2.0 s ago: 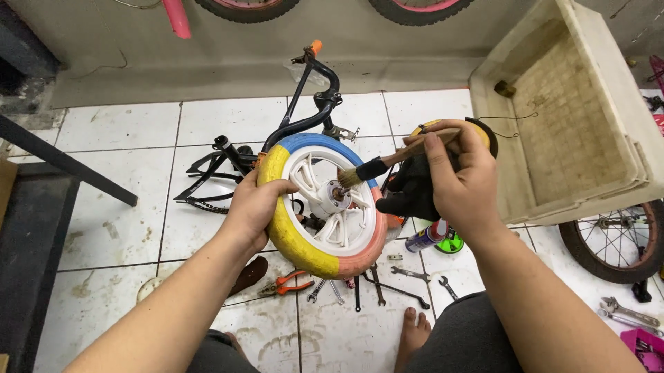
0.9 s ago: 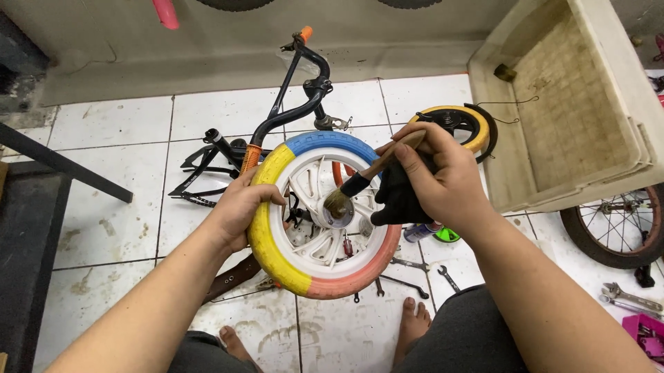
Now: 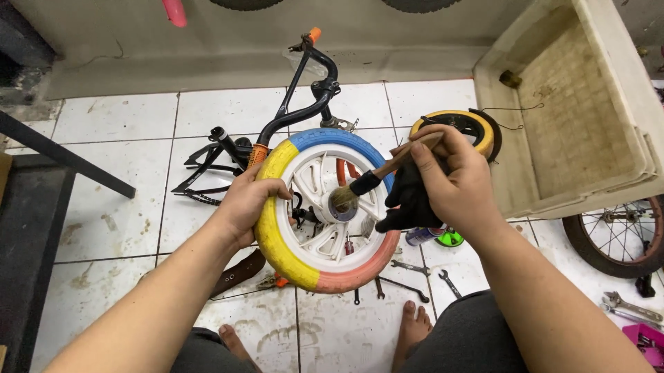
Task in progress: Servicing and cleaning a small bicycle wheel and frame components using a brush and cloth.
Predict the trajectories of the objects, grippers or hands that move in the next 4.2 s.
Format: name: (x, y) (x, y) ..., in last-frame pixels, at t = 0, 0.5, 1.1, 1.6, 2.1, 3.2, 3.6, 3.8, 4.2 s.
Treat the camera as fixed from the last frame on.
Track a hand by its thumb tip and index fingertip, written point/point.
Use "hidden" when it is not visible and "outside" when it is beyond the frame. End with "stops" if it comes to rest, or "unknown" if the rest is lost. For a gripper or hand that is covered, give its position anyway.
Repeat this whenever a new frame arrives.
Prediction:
small white wheel with yellow, blue and pink tire: (327, 210) (322, 201) (323, 200) (324, 201) (323, 199) (328, 212) (317, 204) (314, 201) (320, 203)
wooden-handled paintbrush: (386, 169) (392, 163) (399, 157) (400, 155) (391, 166) (398, 162) (356, 206) (364, 206) (388, 173)
black cloth: (411, 199) (413, 193) (414, 190) (417, 190) (409, 199) (416, 193) (375, 231) (383, 229) (409, 199)
left hand: (288, 198)/(280, 169) (274, 190)/(264, 167) (273, 189)/(265, 167) (273, 189)/(266, 168) (274, 188)/(267, 166) (286, 201)/(281, 171) (281, 194)/(267, 167) stops
right hand: (411, 144)/(406, 139) (427, 138)/(425, 131) (425, 139)/(424, 133) (437, 130)/(432, 125) (421, 140)/(419, 136) (428, 136)/(422, 132) (370, 211)/(360, 207) (380, 207)/(373, 202) (411, 154)/(408, 148)

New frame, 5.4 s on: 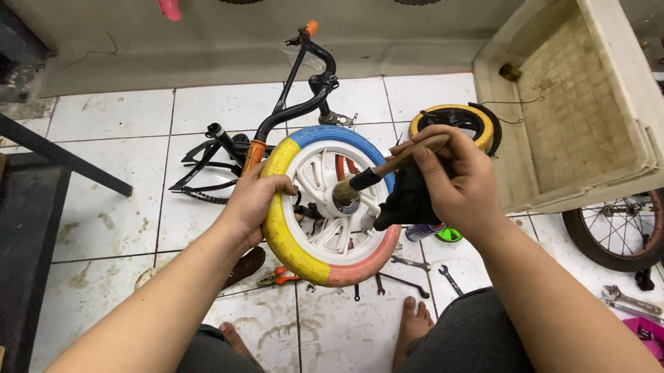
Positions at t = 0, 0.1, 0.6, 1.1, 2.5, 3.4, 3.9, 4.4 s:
wooden-handled paintbrush: (390, 168) (392, 166) (410, 149) (395, 162) (397, 154) (397, 171) (393, 158) (380, 177)
black cloth: (410, 197) (410, 197) (425, 181) (420, 189) (415, 186) (420, 198) (413, 189) (398, 206)
right hand: (414, 146)/(409, 141) (418, 144)/(412, 138) (442, 126)/(437, 119) (423, 132)/(417, 129) (420, 139)/(417, 133) (422, 148)/(418, 142) (415, 137)/(411, 132) (396, 164)/(392, 158)

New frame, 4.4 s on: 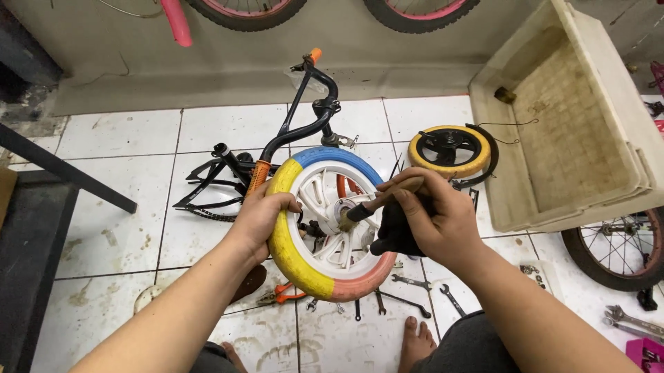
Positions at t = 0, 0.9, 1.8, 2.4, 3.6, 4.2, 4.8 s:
wooden-handled paintbrush: (380, 200) (404, 179) (401, 179) (393, 192) (388, 188) (392, 185) (392, 193)
black cloth: (397, 228) (421, 210) (422, 210) (418, 223) (415, 215) (417, 212) (422, 216)
right hand: (394, 188)/(390, 182) (435, 159)/(430, 153) (425, 157)/(421, 153) (417, 166)/(413, 159) (411, 165)/(407, 158) (409, 163)/(406, 155) (408, 176)/(404, 169)

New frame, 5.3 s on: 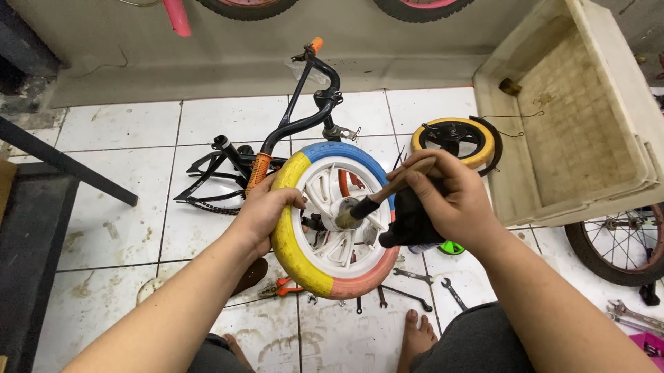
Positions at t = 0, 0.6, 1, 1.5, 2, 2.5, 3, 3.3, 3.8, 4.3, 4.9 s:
small white wheel with yellow, blue and pink tire: (334, 220) (335, 216) (340, 225) (350, 244) (370, 239) (366, 233) (366, 231) (364, 229) (355, 221) (351, 219) (360, 230)
wooden-handled paintbrush: (384, 194) (401, 181) (456, 138) (432, 158) (415, 184) (415, 175) (416, 184) (421, 176) (392, 173) (393, 179) (391, 179)
black cloth: (412, 219) (428, 206) (464, 178) (453, 190) (443, 211) (435, 206) (445, 211) (442, 206) (413, 206) (418, 210) (411, 213)
left hand: (301, 206)/(289, 177) (300, 204)/(286, 173) (318, 222)/(312, 175) (332, 270)/(376, 251) (363, 280)/(391, 280) (360, 275)/(384, 276) (358, 273)/(383, 274) (368, 270)/(376, 269) (361, 253)/(367, 253) (356, 252)/(364, 250) (364, 262)/(373, 265)
right hand: (407, 172)/(401, 164) (421, 153)/(417, 150) (507, 118)/(504, 114) (476, 128)/(467, 124) (446, 154)/(440, 149) (445, 157)/(441, 147) (447, 161)/(441, 151) (443, 148)/(438, 146) (413, 156)/(408, 149) (415, 153)/(409, 149) (407, 159)/(401, 154)

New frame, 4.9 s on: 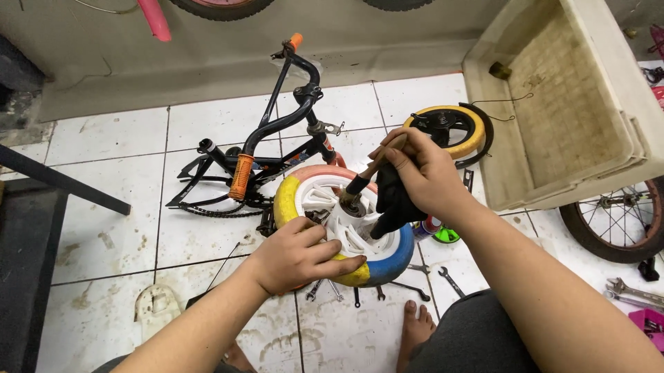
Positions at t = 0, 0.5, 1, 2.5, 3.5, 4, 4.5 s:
small white wheel with yellow, blue and pink tire: (344, 224) (342, 219) (341, 220) (340, 219) (337, 217) (327, 216) (314, 212)
wooden-handled paintbrush: (371, 170) (386, 164) (378, 176) (374, 174) (395, 158) (397, 153) (393, 189)
black cloth: (394, 203) (407, 196) (404, 203) (398, 206) (413, 191) (419, 189) (419, 214)
left hand: (351, 256)/(359, 258) (349, 248)/(357, 251) (348, 246)/(357, 249) (349, 248)/(355, 249) (346, 247)/(353, 245) (335, 235)/(344, 234) (287, 222)/(300, 184)
right hand: (386, 148)/(380, 144) (406, 138)/(399, 131) (391, 158)/(387, 149) (388, 159)/(383, 152) (411, 132)/(407, 127) (411, 131)/(412, 125) (398, 178)/(400, 173)

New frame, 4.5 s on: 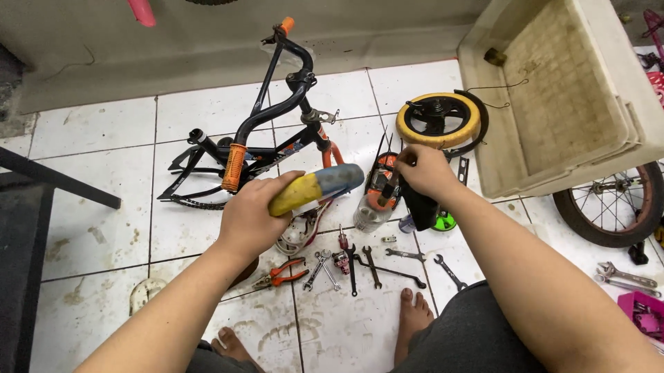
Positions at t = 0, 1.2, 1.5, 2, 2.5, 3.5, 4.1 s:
small white wheel with yellow, blue and pink tire: (314, 202) (302, 203) (302, 199) (313, 193) (319, 194) (328, 193) (324, 186)
black cloth: (419, 203) (377, 203) (364, 188) (364, 166) (346, 179) (367, 197) (363, 195)
left hand: (287, 213)/(300, 174) (283, 204)/(257, 163) (285, 200)/(250, 165) (300, 203)/(247, 185) (310, 202)/(257, 192) (321, 203)/(270, 188) (322, 203)/(278, 182)
right hand: (398, 167)/(399, 162) (365, 191)/(367, 160) (357, 179)/(353, 162) (354, 155)/(358, 148) (344, 194)/(337, 171) (358, 193)/(346, 177) (349, 174)/(358, 169)

